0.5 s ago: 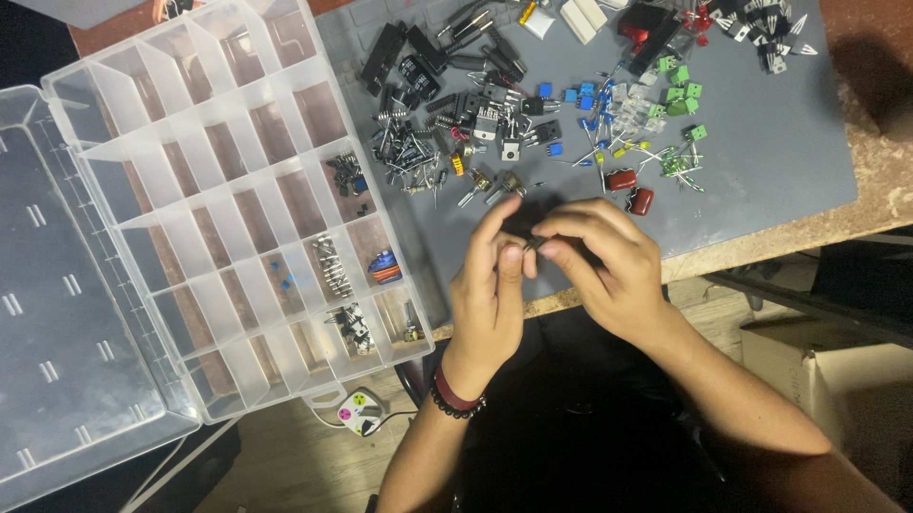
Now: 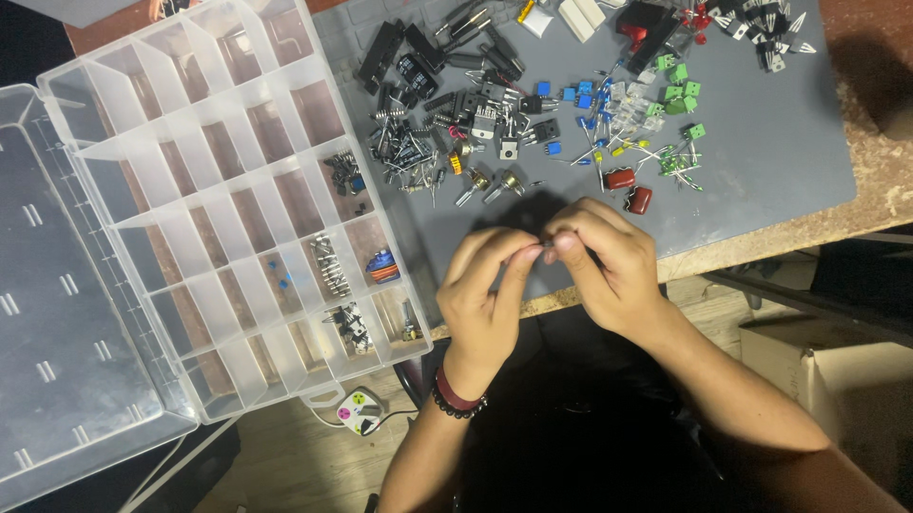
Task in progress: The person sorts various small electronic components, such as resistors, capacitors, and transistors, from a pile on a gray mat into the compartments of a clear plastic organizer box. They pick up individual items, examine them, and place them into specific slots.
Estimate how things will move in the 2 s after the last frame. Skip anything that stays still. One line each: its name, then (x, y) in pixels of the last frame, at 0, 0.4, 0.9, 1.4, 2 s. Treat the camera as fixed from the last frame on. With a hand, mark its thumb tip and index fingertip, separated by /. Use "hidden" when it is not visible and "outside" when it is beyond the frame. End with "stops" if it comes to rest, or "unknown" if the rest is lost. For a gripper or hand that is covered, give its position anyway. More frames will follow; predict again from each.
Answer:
small black transistor: (546, 245) (542, 247) (439, 283) (355, 312) hidden
left hand: (531, 242)/(537, 233) (530, 243)/(534, 238) (424, 347)/(408, 345) (358, 328)/(344, 323) (535, 327)/(531, 329)
right hand: (554, 232)/(543, 246) (538, 249)/(537, 230) (598, 262)/(589, 259) (787, 97)/(784, 95) (773, 67)/(775, 41)

